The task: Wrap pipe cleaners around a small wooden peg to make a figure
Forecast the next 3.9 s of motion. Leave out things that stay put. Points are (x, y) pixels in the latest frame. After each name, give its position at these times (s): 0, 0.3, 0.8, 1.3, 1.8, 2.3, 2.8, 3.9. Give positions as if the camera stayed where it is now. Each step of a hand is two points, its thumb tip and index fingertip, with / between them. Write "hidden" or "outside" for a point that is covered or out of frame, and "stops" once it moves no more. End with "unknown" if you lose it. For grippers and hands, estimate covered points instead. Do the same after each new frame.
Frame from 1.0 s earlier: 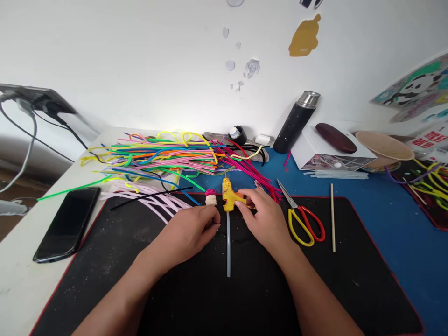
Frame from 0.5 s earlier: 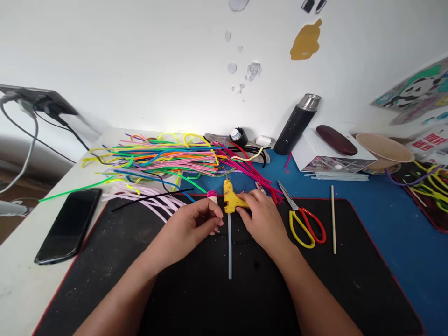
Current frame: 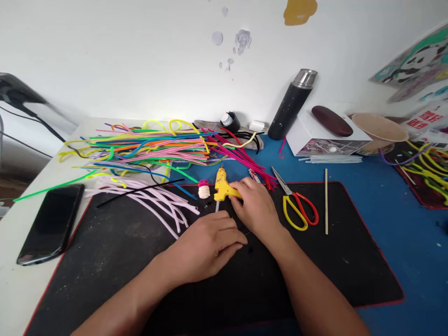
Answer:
yellow hot glue gun: (223, 187) (223, 186) (224, 188) (223, 188) (224, 187) (224, 185) (236, 169) (245, 173)
tiny black pipe cleaner piece: (251, 249) hidden hidden hidden hidden hidden hidden (194, 180)
left hand: (242, 243)/(248, 247) (251, 262)/(259, 262) (251, 250)/(257, 247) (251, 252)/(251, 251) (243, 250)/(246, 257) (186, 180)/(178, 181) (188, 178)/(188, 172) (194, 182)/(194, 178)
right hand: (233, 195)/(230, 187) (233, 194)/(228, 187) (233, 197)/(230, 190) (232, 199)/(230, 191) (234, 198)/(230, 191) (235, 195)/(232, 188) (242, 182)/(242, 177) (243, 184)/(233, 185)

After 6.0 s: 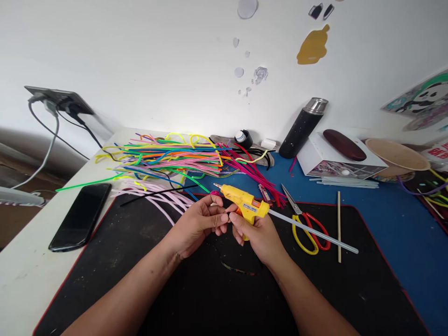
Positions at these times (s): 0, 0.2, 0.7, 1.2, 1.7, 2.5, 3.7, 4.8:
yellow hot glue gun: (245, 203) (245, 203) (245, 203) (250, 201) (247, 201) (255, 198) (242, 210) (243, 211)
tiny black pipe cleaner piece: (228, 215) (229, 215) (228, 212) (231, 211) (229, 210) (212, 194) stops
left hand: (233, 218)/(222, 207) (233, 217)/(222, 208) (234, 216)/(221, 206) (235, 220)/(225, 211) (233, 214)/(221, 208) (216, 196)/(206, 191) (213, 194)/(203, 188) (213, 195)/(202, 189)
right hand: (229, 212)/(228, 211) (230, 212)/(230, 213) (230, 212)/(229, 212) (232, 210)/(234, 213) (232, 210)/(231, 211) (253, 197)/(238, 207) (234, 214)/(233, 228) (233, 215)/(235, 231)

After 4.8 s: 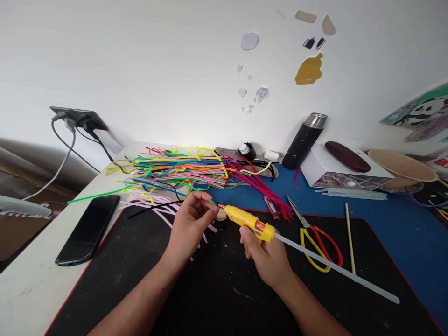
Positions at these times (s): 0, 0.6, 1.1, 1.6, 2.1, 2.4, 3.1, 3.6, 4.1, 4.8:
right hand: (241, 227)/(242, 244) (241, 226)/(243, 244) (242, 225)/(244, 245) (242, 225)/(246, 246) (242, 225)/(245, 245) (242, 224)/(247, 245) (240, 227)/(238, 239) (240, 227)/(238, 239) (240, 226)/(236, 236) (246, 221)/(243, 233)

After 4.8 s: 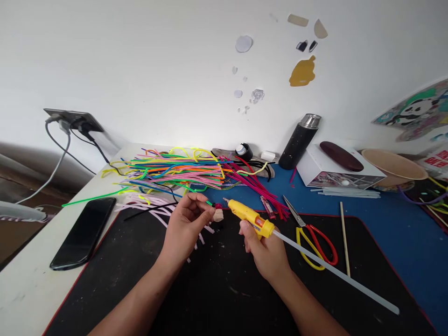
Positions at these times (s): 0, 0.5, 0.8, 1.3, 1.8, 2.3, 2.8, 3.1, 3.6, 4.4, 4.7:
yellow hot glue gun: (251, 217) (245, 215) (243, 227) (233, 231) stops
tiny black pipe cleaner piece: (214, 205) (209, 206) (213, 208) (224, 221) (223, 218) (223, 221) (221, 223) (222, 224) (223, 226) (242, 223) (244, 226)
left hand: (216, 207)/(205, 202) (211, 207)/(202, 201) (213, 212)/(206, 204) (222, 223)/(217, 212) (223, 223)/(217, 213) (224, 226)/(219, 216) (222, 229)/(220, 217) (223, 229)/(221, 218) (226, 233)/(223, 220) (212, 205)/(208, 198) (219, 220)/(222, 199)
right hand: (242, 221)/(239, 233) (237, 219)/(244, 223) (247, 236)/(244, 225) (228, 224)/(229, 227) (226, 219)/(224, 219) (224, 223)/(224, 222) (222, 224)/(224, 224) (222, 226)/(223, 225) (223, 228)/(225, 227) (243, 223)/(244, 229) (245, 229)/(244, 233)

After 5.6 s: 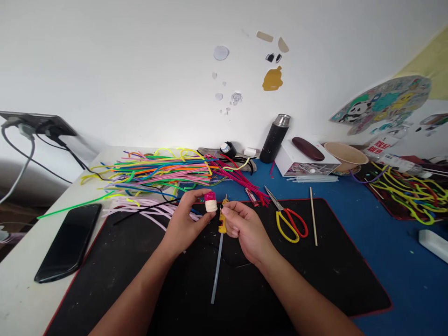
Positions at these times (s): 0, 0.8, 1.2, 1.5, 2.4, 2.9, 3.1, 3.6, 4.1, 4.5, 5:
left hand: (212, 211)/(210, 193) (213, 212)/(217, 195) stops

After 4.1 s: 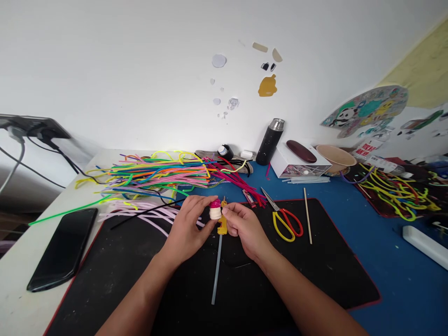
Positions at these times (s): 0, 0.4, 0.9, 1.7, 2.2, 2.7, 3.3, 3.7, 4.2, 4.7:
left hand: (214, 216)/(219, 199) (214, 215)/(219, 199) (214, 215)/(218, 198) (214, 216)/(217, 198) (212, 213)/(215, 197) (213, 214)/(214, 196) (212, 215)/(214, 196) (215, 215)/(210, 194) stops

